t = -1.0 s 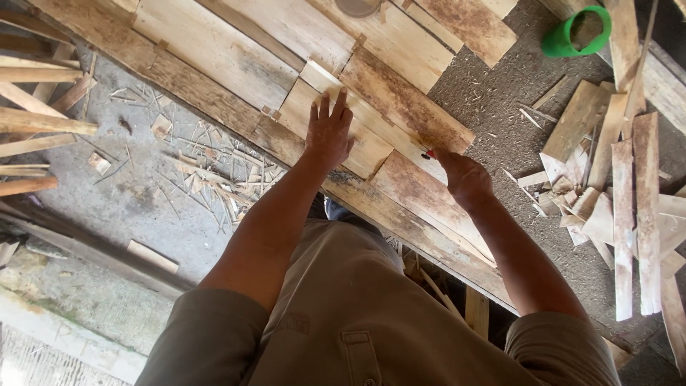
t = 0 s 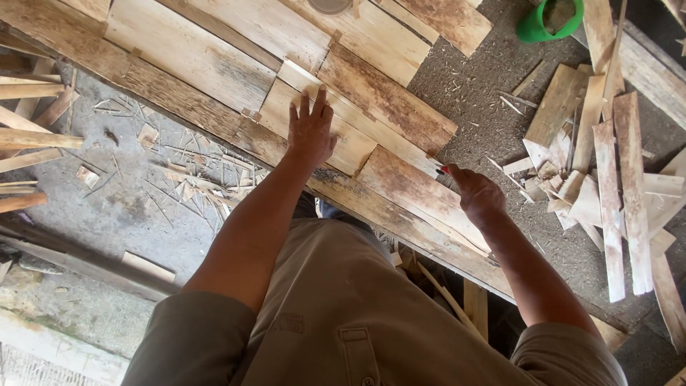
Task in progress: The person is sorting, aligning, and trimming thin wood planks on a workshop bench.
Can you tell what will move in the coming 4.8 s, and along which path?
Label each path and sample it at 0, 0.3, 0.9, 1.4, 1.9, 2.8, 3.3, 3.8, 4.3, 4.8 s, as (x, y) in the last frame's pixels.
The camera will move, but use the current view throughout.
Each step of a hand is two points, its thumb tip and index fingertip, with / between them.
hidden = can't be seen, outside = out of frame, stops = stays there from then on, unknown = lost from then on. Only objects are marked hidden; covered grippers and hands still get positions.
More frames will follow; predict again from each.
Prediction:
red utility knife: (446, 170) (483, 194) (397, 140) (382, 124) (395, 132) (512, 207) (520, 201) stops
long thin wood sliver: hidden hidden hidden hidden hidden hidden (366, 114) (435, 126) (607, 223) (574, 221)
left hand: (335, 136)/(324, 102) (334, 135)/(324, 104) (334, 133)/(324, 101) (334, 134)/(324, 102) (334, 134)/(324, 104) (333, 134)/(323, 101) (333, 134)/(320, 98) (336, 130)/(322, 95) (337, 129)/(325, 92) (337, 135)/(330, 86)
right hand: (466, 178)/(447, 166) (501, 205)/(485, 191) (413, 146)/(401, 137) (401, 137)/(388, 122) (415, 152)/(404, 130) (516, 209)/(511, 205) (440, 161)/(436, 162) (464, 161)/(456, 167) (518, 232)/(526, 240) (451, 131)/(460, 129)

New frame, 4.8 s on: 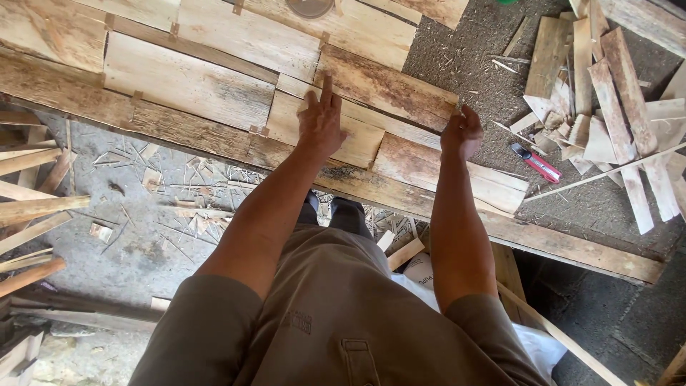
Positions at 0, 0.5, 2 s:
left hand: (346, 139)/(330, 93) (345, 136)/(339, 85) (336, 144)/(317, 104)
right hand: (456, 111)/(465, 107) (453, 116)/(463, 108) (352, 112)/(367, 83)

